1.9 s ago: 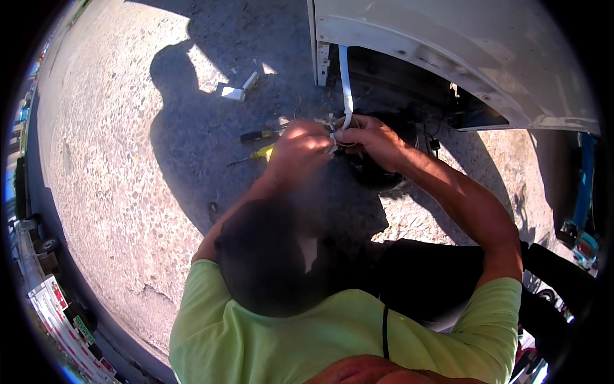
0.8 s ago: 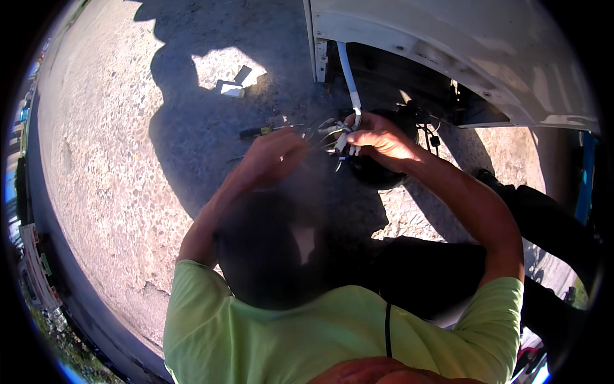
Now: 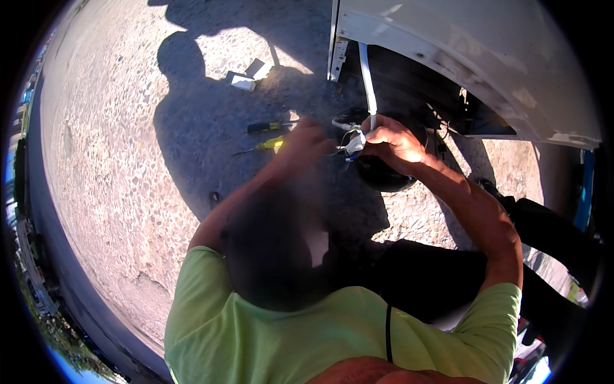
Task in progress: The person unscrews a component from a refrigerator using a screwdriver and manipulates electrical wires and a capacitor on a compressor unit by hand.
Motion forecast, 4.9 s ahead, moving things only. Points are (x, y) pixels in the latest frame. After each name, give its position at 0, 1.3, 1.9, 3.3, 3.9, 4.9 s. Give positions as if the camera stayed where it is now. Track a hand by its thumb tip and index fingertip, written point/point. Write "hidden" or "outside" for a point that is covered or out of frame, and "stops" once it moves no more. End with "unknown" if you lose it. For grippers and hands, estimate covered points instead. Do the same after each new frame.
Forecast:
white-sleeved wire harness with connectors: (355, 143) (358, 143) (356, 143) (325, 128) (314, 124) (306, 116)
left hand: (330, 143)/(324, 141) (318, 102)/(325, 111) (322, 106)/(327, 111) (288, 115)/(288, 112) (278, 115)/(281, 111) (283, 107)/(285, 103)
right hand: (370, 134)/(365, 133) (370, 137)/(363, 133) (368, 138)/(360, 133) (360, 137)/(359, 130) (362, 139)/(355, 133) (346, 153)/(339, 144)

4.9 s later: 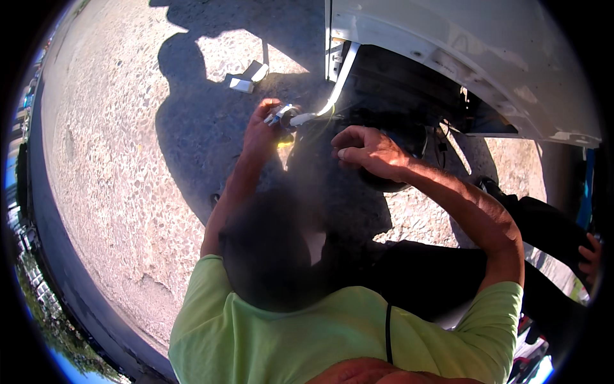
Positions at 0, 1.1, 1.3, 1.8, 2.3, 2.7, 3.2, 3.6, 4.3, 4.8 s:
white-sleeved wire harness with connectors: (303, 118) (330, 126) (330, 128) (334, 133) (337, 135) (334, 137) (336, 138) (333, 135) (338, 137) (327, 137)
left hand: (281, 109)/(283, 106) (289, 109)/(293, 108) (290, 108)/(294, 109) (292, 118)/(296, 105) (327, 140)/(326, 130) (321, 148)/(322, 136) (322, 146)/(321, 140) (320, 142)/(321, 133) (324, 144)/(323, 134) (320, 150)/(312, 143)
right hand: (344, 155)/(337, 145) (356, 117)/(354, 119) (358, 117)/(355, 118) (350, 128)/(355, 122) (351, 127)/(356, 121) (349, 127)/(355, 121) (340, 126)/(338, 132) (340, 132)/(340, 141) (341, 132)/(342, 141) (332, 135)/(331, 139)

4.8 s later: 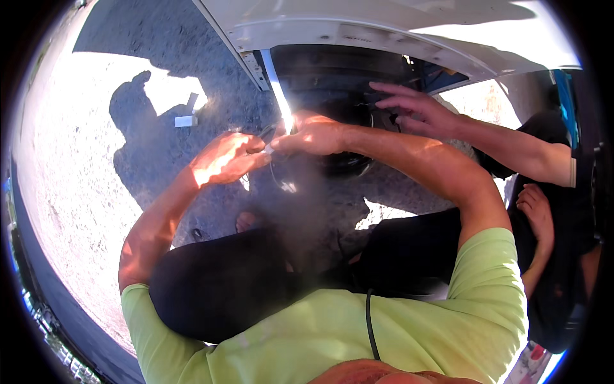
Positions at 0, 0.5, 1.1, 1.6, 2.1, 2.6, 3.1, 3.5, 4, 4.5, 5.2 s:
white-sleeved wire harness with connectors: (271, 148) (269, 148) (265, 147) (262, 150) (265, 152) (254, 131) (248, 113) stops
black compressor: (338, 139) (338, 139) (338, 139) (338, 139) (338, 139) (338, 139) (341, 140) (335, 137) (349, 153) (348, 155) (343, 153)
left hand: (267, 162)/(260, 157) (262, 163)/(256, 159) (261, 165)/(252, 164) (265, 169)/(255, 163) (265, 168)/(253, 162) (252, 143)/(244, 132) (282, 159)/(267, 134) (296, 130)/(287, 123) (300, 147)/(298, 146) (300, 150)/(310, 152) (297, 148)/(307, 149)
right hand: (273, 145)/(276, 147) (290, 146)/(291, 139) (340, 92)/(334, 93) (338, 87)/(331, 88) (303, 99)/(299, 97) (371, 118)/(363, 122) (383, 132)/(376, 141) (376, 115)/(363, 123) (379, 119)/(369, 126) (377, 121)/(372, 122) (370, 120)/(364, 122)

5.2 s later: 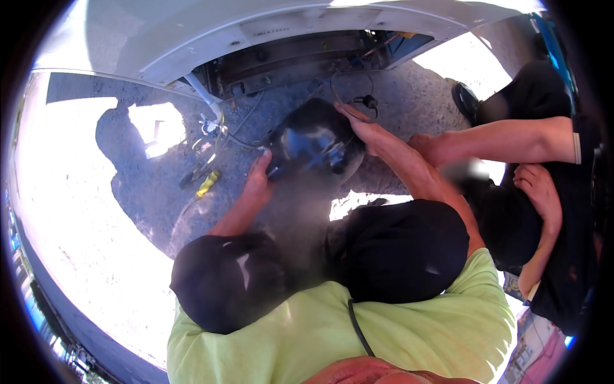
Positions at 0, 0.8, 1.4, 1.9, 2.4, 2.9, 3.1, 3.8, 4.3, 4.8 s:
left hand: (266, 151)/(277, 149) (271, 157)/(271, 153) (269, 176)/(264, 168) (305, 215)/(317, 169) (305, 212)/(315, 171) (305, 209)/(313, 168) (304, 207)/(311, 166) (299, 201)/(308, 164) (285, 184)/(292, 166) (206, 124)/(208, 114)
right hand: (336, 106)/(333, 108) (340, 108)/(338, 110) (365, 129)/(360, 132) (365, 133)/(356, 140) (364, 134)/(354, 140) (365, 135)/(355, 140) (364, 134)/(354, 140) (365, 135)/(355, 142) (375, 138)/(366, 140) (378, 157)/(367, 157)

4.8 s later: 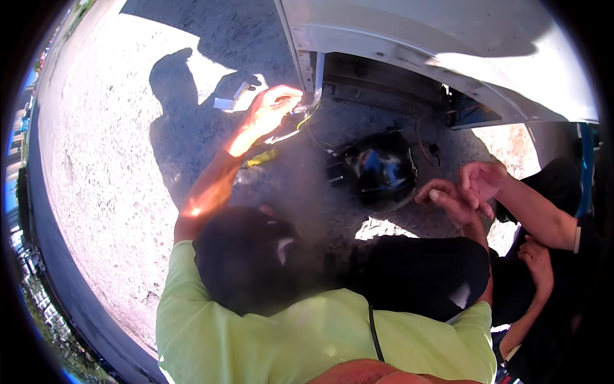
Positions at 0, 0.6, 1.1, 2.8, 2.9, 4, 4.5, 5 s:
white-sleeved wire harness with connectors: (302, 109) (303, 120) (310, 135) stops
left hand: (296, 102)/(301, 96) (299, 127)/(298, 118) (306, 145)/(307, 126) (305, 135)/(303, 126) (305, 134)/(304, 127) (302, 129)/(302, 136) (300, 132)/(303, 135) (305, 134)/(303, 133)
right hand: (431, 195)/(420, 193) (358, 146)/(354, 138) (318, 139)/(311, 126) (322, 134)/(316, 125) (323, 134)/(316, 125) (321, 135)/(316, 125) (320, 135)/(322, 126) (322, 138)/(328, 130)

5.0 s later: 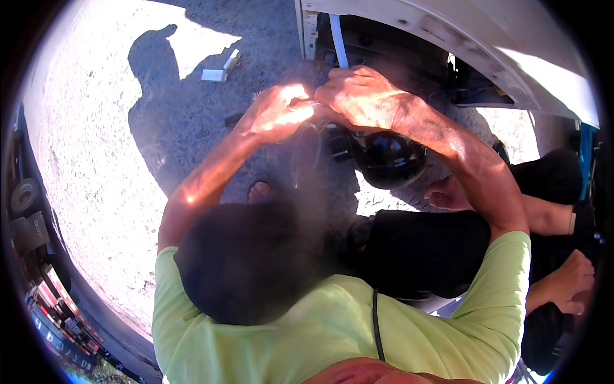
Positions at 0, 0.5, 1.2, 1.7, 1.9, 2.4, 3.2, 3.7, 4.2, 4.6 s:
white-sleeved wire harness with connectors: (316, 105) (316, 110) (321, 110) (319, 112) (319, 113) (325, 116) (322, 114) (321, 113) (322, 117) (328, 119)
left hand: (307, 106)/(304, 106) (312, 117)/(311, 108) (315, 119)/(311, 108) (314, 121)/(308, 106) (314, 122)/(308, 108) (318, 125)/(311, 114) (320, 126)/(308, 117) (310, 125)/(307, 113) (321, 131)/(310, 121) (320, 123)/(322, 130)
right hand: (327, 112)/(333, 103) (336, 111)/(335, 103) (340, 111)/(338, 108) (340, 112)/(330, 102) (340, 113)/(330, 103) stops

